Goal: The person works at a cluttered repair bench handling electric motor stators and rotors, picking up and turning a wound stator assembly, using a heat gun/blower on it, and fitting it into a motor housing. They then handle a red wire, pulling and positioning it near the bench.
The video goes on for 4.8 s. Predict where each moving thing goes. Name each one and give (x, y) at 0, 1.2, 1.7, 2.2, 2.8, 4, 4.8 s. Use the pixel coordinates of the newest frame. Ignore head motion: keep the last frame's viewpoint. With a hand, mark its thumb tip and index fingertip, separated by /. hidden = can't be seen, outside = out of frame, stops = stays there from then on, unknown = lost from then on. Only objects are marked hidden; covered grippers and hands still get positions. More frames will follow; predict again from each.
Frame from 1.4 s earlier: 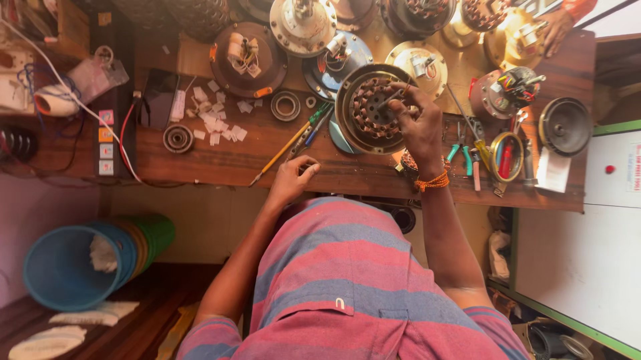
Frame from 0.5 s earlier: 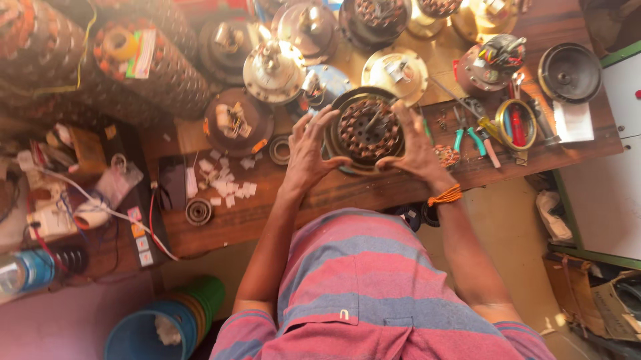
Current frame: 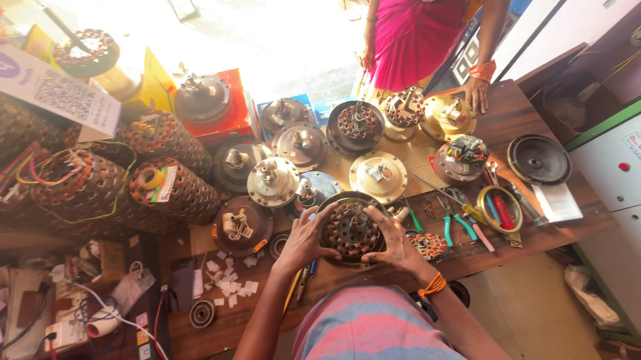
copper-wound stator in round metal housing: (353, 230) (347, 227) (349, 228) (351, 225) (344, 223) (344, 221) (392, 206)
grey plastic spool: (331, 251) (331, 251) (331, 251) (331, 251) (331, 251) (331, 251) (354, 217)
left hand: (336, 259)/(331, 203) (334, 257)/(333, 204) (335, 258)/(336, 204) (341, 256)/(339, 204) (299, 243)/(278, 218) (344, 271)/(340, 262) (346, 225)/(338, 215)
right hand: (362, 257)/(365, 210) (354, 258)/(362, 205) (358, 260)/(364, 204) (357, 261)/(369, 204) (353, 222)/(350, 205) (348, 216)/(350, 203) (403, 190)/(408, 184)

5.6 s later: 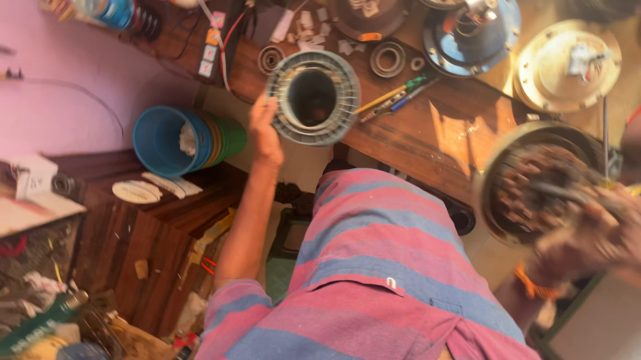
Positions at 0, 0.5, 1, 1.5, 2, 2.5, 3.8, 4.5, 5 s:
copper-wound stator in round metal housing: (541, 185) (443, 151) (430, 143) (427, 149) stops
grey plastic spool: (312, 98) (294, 67) (285, 54) (307, 64) stops
left hand: (273, 100)/(278, 84) (256, 71)/(260, 55) (245, 46)/(246, 35) (348, 127)/(351, 130) (382, 212)/(392, 204) (372, 222)/(375, 209) (367, 357)/(365, 355) outside (350, 356)/(348, 356)
right hand: (588, 199)/(602, 196) (446, 157)/(456, 150) (424, 153)/(431, 142) (451, 217)/(444, 213) (398, 286)/(382, 283) (438, 321)/(427, 313) (444, 279)/(442, 273) (501, 351)/(504, 344) outside/(524, 359)

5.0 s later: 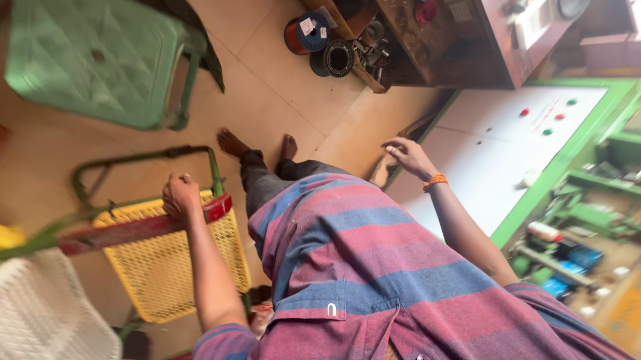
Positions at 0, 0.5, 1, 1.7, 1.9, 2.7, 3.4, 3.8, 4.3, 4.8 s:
blue-headed hammer with wooden handle: hidden hidden hidden hidden hidden (436, 128) outside outside outside outside
left hand: (185, 172)/(181, 175) (260, 123)/(255, 119) (256, 106)/(250, 104) outside outside outside outside outside outside outside
right hand: (386, 146)/(382, 143) (385, 131)/(379, 130) (429, 28)/(428, 29) (455, 59)/(455, 59) (468, 80)/(467, 80) (408, 122)/(419, 116) outside outside outside outside

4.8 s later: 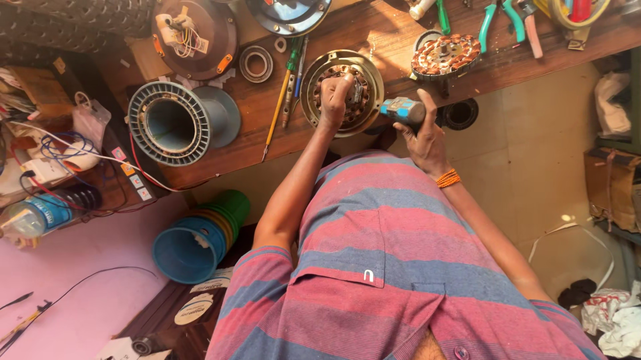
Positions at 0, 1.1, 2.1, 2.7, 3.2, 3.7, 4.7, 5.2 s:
copper-wound stator in round metal housing: (343, 93) (342, 85) (335, 80) stops
blue-headed hammer with wooden handle: (404, 112) (419, 103) (398, 119) (402, 113) (430, 102) (451, 124) (459, 158) (461, 168)
left hand: (349, 71)/(343, 94) (361, 43)/(347, 71) (364, 346)/outside unknown
right hand: (394, 126)/(424, 92) (408, 117)/(435, 71) (414, 118)/(395, 109) (391, 112)/(401, 84) (418, 108)/(428, 89) (446, 127)/(441, 136) (447, 161)/(459, 146) (458, 173)/(490, 147)

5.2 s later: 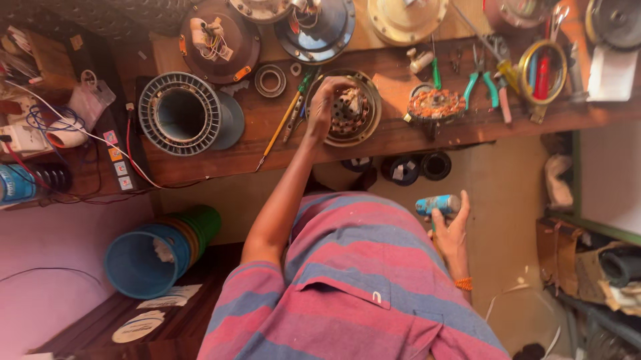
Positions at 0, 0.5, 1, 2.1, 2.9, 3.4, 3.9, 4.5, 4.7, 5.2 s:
blue-headed hammer with wooden handle: (438, 208) (412, 191) (436, 191) (404, 177) (416, 173) (417, 173) (416, 170) (420, 175) (418, 181) (416, 186)
left hand: (325, 88)/(351, 87) (351, 79)/(357, 103) (351, 82)/(361, 112) (361, 96)/(364, 70) (344, 80)/(352, 93) (269, 77)/(294, 54) (259, 98)/(279, 72) (312, 103)/(302, 92) (315, 103)/(310, 92) (306, 88)/(333, 85)
right hand: (435, 212)/(465, 192) (410, 197)/(433, 172) (407, 193)/(422, 173) (408, 190)/(425, 167) (429, 183)/(436, 161) (431, 182)/(434, 159) (432, 178)/(434, 154) (435, 185)/(438, 159) (432, 190)/(437, 161) (431, 195)/(437, 167)

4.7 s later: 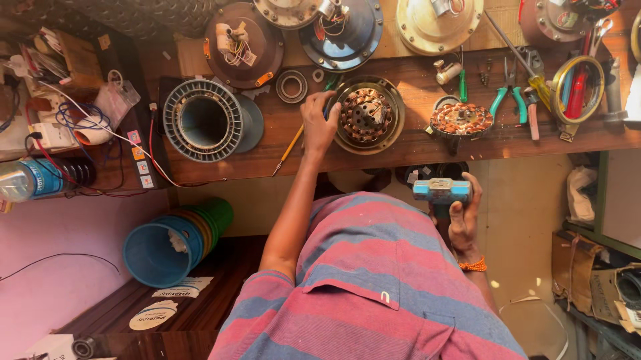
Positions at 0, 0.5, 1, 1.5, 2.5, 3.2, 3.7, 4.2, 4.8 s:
copper-wound stator in round metal housing: (367, 114) (367, 114) (363, 117) (369, 121) (371, 125) (365, 121) (364, 125) (356, 125) (334, 132)
blue-headed hammer with wooden handle: (441, 193) (438, 198) (440, 205) (425, 193) (485, 225) (497, 254) (433, 183) (441, 204) (496, 153)
left hand: (338, 105)/(333, 93) (330, 91)/(358, 88) (371, 111)/(385, 118) (382, 99)/(389, 117) (381, 108)/(395, 118) (373, 105)/(375, 129) (368, 105)/(380, 125) (333, 97)/(354, 114) (299, 97)/(324, 121)
right hand: (456, 204)/(462, 173) (454, 210)/(462, 180) (454, 216)/(463, 191) (417, 207)/(453, 177) (443, 206)/(450, 189) (427, 199)/(434, 179) (431, 200)/(465, 177) (442, 221)/(472, 196) (520, 141)/(527, 129)

